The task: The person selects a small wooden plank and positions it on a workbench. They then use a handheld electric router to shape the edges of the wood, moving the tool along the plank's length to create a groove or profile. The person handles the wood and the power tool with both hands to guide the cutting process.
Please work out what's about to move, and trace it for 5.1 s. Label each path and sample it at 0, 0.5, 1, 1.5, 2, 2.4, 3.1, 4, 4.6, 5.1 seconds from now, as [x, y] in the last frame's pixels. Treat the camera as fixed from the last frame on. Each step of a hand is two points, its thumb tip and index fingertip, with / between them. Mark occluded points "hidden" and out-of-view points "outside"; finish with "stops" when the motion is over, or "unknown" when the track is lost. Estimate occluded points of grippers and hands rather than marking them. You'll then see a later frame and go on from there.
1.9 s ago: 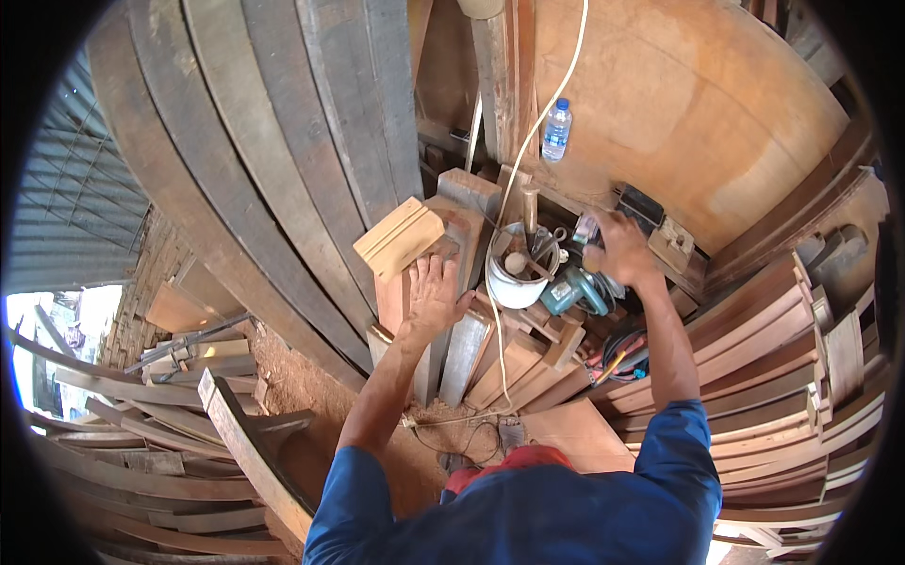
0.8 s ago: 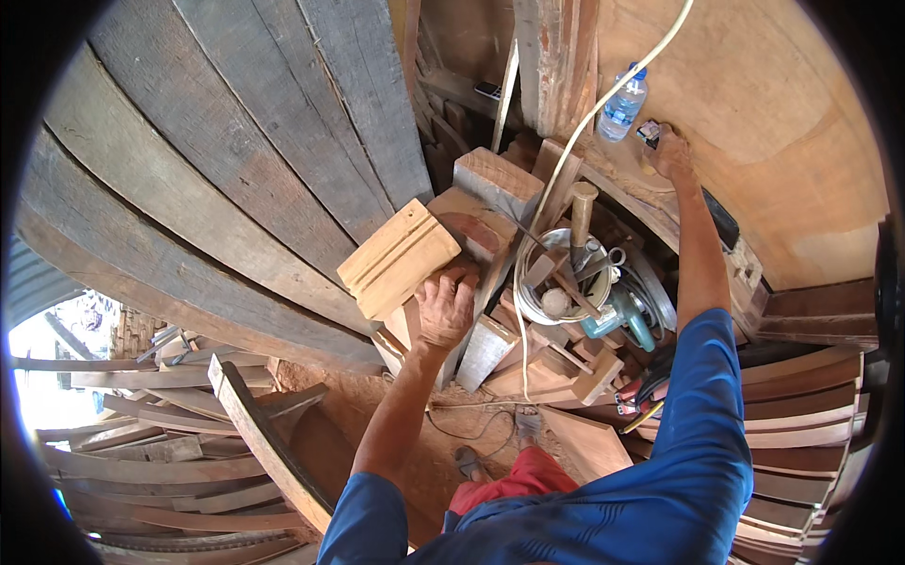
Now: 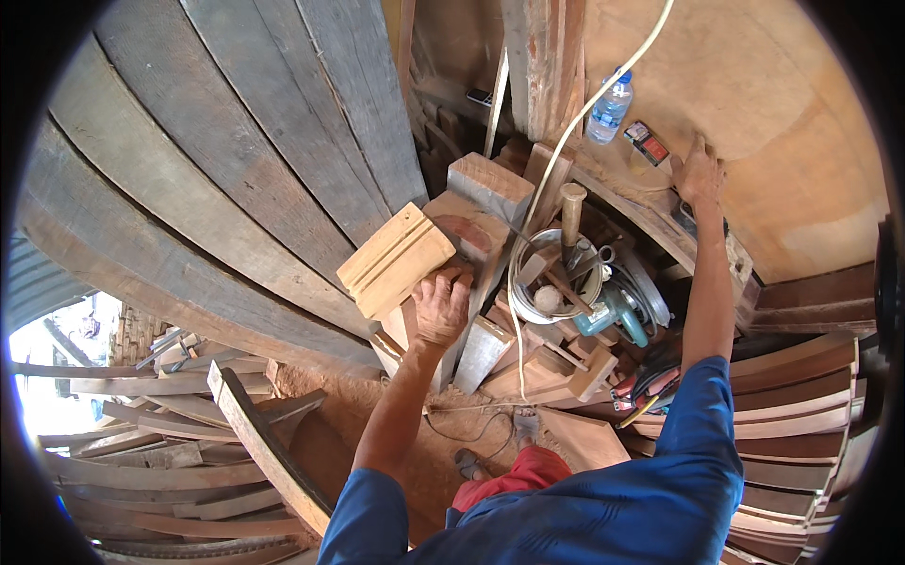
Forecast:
left hand: [464, 290]/[470, 275] [471, 299]/[471, 276] [467, 495]/[459, 489] [438, 547]/[433, 545] [444, 538]/[440, 537] [434, 526]/[420, 529] [437, 524]/[430, 533] [291, 318]/[247, 303] [280, 310]/[241, 305] [276, 305]/[235, 304]
right hand: [675, 156]/[698, 130] [518, 381]/[517, 356] [621, 220]/[626, 213] [637, 184]/[648, 173] [622, 193]/[628, 176] [538, 370]/[537, 365] [409, 413]/[402, 402] [381, 445]/[390, 436] [385, 440]/[397, 433] [418, 449]/[427, 440]

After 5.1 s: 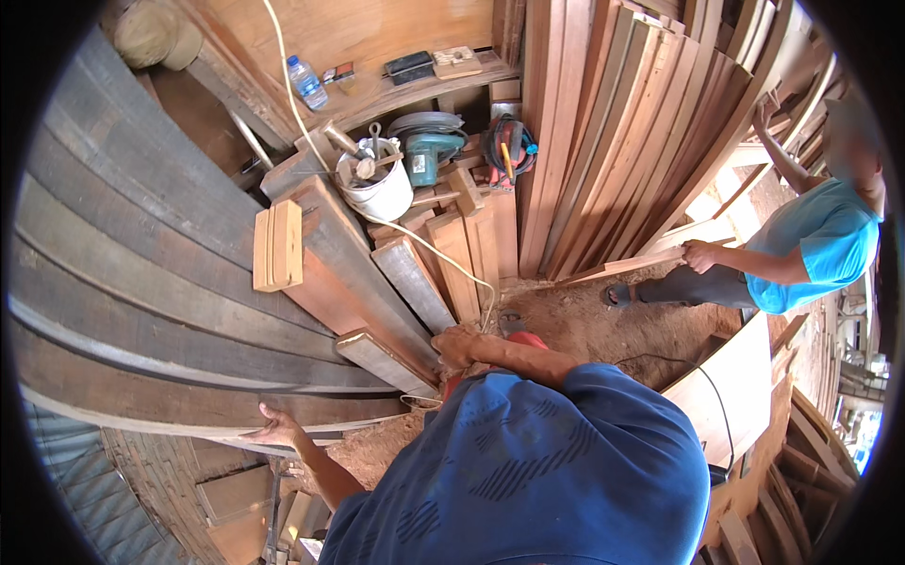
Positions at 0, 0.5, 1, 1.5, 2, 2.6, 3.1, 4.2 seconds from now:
red power tool wrapped in black cord: [508, 148] [508, 148] [508, 148] [508, 148] [508, 148] [508, 148] [508, 148] [500, 223]
right hand: [444, 360]/[444, 352] [442, 364]/[446, 355] outside outside [432, 449]/[440, 455] [440, 420]/[443, 421] [514, 182]/[539, 169] [507, 213]/[505, 212]

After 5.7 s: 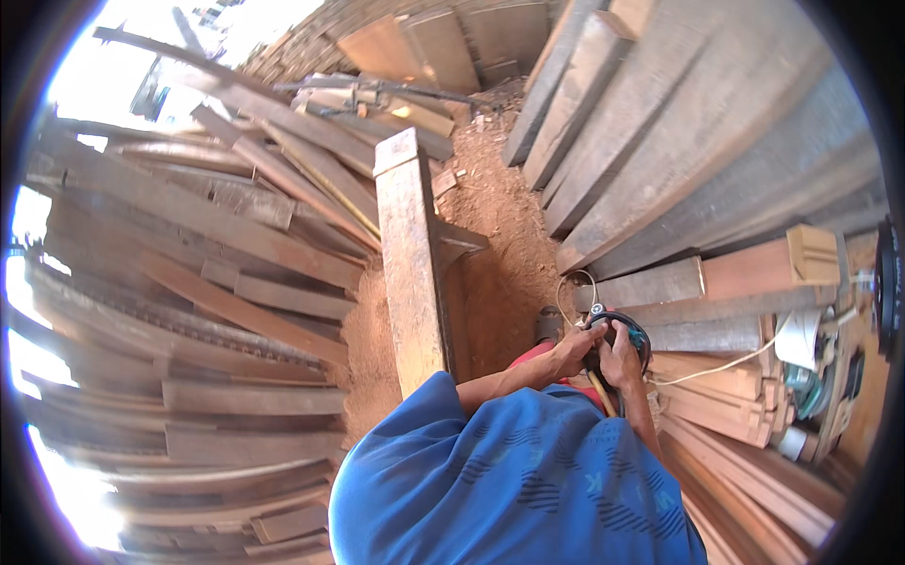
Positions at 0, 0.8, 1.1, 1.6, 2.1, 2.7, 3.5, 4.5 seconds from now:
red power tool wrapped in black cord: [615, 343] [554, 306] [595, 332] [629, 349] [629, 344] [612, 350] [617, 370] [577, 339]
white bucket of hand tools: [800, 339] [800, 339] [800, 339] [800, 339] [800, 339] [800, 339] [801, 332] [767, 399]
left hand: [605, 324]/[608, 329] [547, 306]/[555, 305] [577, 322]/[584, 326] [615, 336]/[624, 348] [615, 335]/[619, 341] [613, 333]/[610, 339] [609, 348]/[609, 358] [570, 316]/[572, 320]
right hand: [602, 339]/[618, 317] [543, 318]/[550, 295] [575, 335]/[585, 321] [608, 349]/[621, 334] [622, 361]/[631, 345] [687, 399]/[690, 394] [804, 345]/[794, 339] [760, 427]/[761, 419]

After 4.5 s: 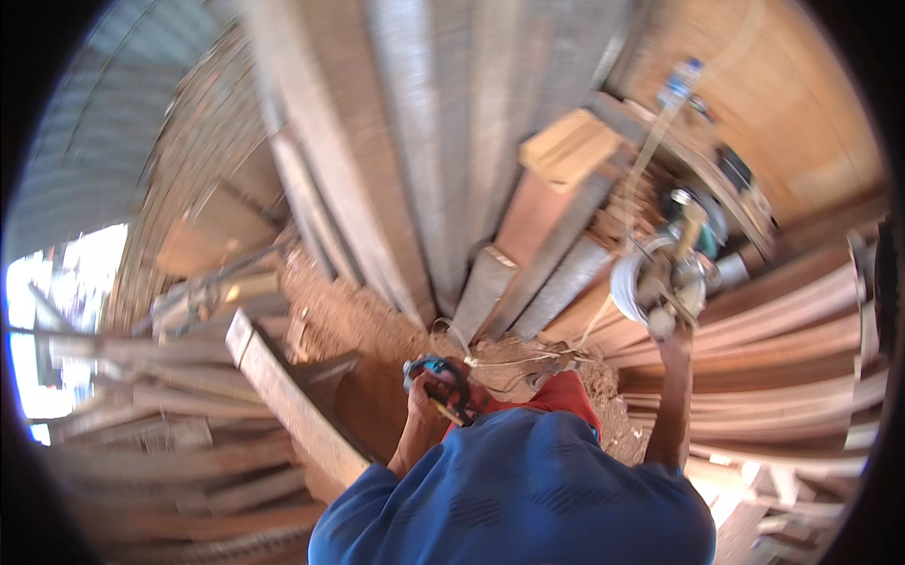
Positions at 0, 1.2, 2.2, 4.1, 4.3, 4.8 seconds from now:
red power tool wrapped in black cord: [441, 387] [316, 436] [252, 353] [239, 267] [249, 271] [266, 244]
white bucket of hand tools: [658, 287] [347, 330] [282, 256] [365, 140] [368, 145] [357, 144]
left hand: [426, 373]/[431, 374] [317, 432]/[327, 438] [255, 356]/[259, 360] [235, 274]/[237, 276] [244, 278]/[245, 282] [267, 248]/[268, 253]
right hand: [674, 311]/[672, 302] [376, 326]/[367, 321] [305, 254]/[300, 256] [379, 143]/[383, 142] [381, 152]/[386, 153] [372, 150]/[375, 158]

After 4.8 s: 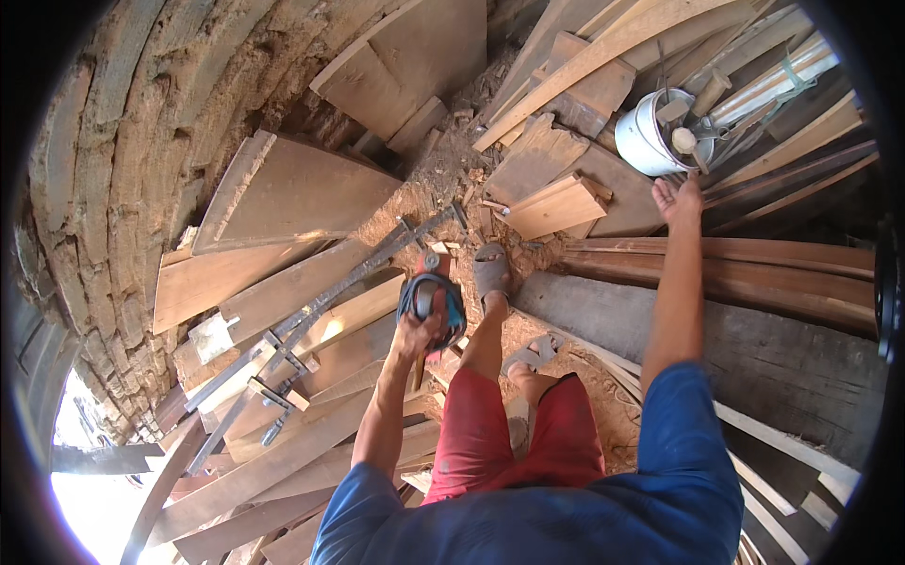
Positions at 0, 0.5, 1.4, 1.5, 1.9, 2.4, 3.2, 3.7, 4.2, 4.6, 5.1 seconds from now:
red power tool wrapped in black cord: [431, 304] [481, 220] [493, 214] stops
left hand: [438, 315]/[438, 323] [484, 220]/[484, 221] [447, 334]/[436, 322] [445, 346]/[434, 328] [738, 454]/[783, 435] [791, 461]/[821, 441] [790, 474]/[821, 459] unknown
right hand: [687, 173]/[674, 177] [557, 406]/[562, 391] [547, 428]/[553, 420] [555, 429]/[558, 422] [597, 420]/[596, 412] [619, 500]/[616, 493] [693, 486]/[691, 480] [767, 468]/[768, 464] [806, 442]/[811, 439] [810, 427]/[814, 420] [816, 447]/[818, 443]

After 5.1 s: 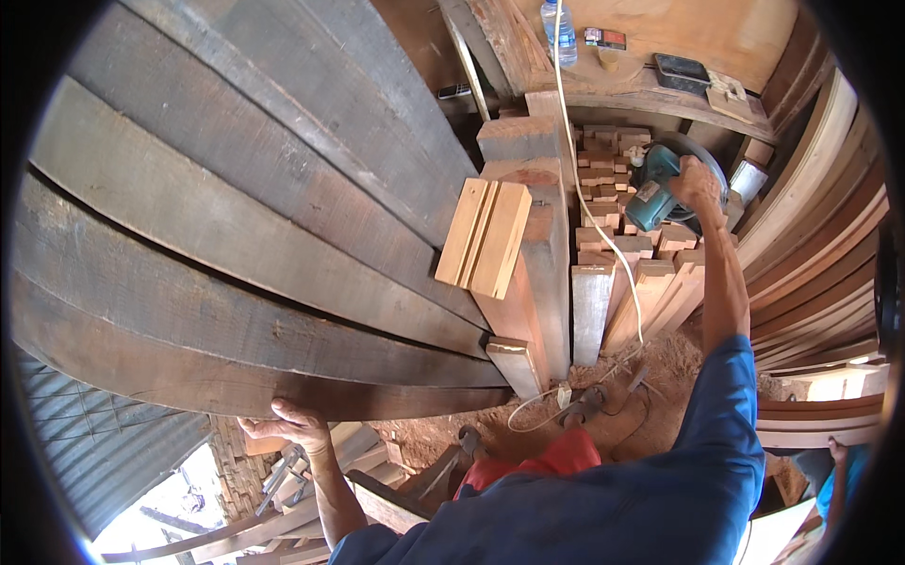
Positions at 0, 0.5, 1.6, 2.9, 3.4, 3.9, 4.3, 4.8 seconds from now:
teal circular saw: [670, 184] [664, 346] [434, 460] [337, 434] [353, 414] [367, 412] stops
left hand: [273, 402]/[239, 409] [279, 397]/[239, 410] [387, 488]/[377, 486] [367, 501]/[370, 508] [365, 495]/[368, 500] stops
right hand: [679, 181]/[685, 173] [676, 348]/[693, 339] [445, 459]/[455, 446] [340, 431]/[342, 419] [360, 412]/[362, 405] [378, 410]/[377, 403] [377, 413]/[378, 407] [393, 408]/[396, 404]

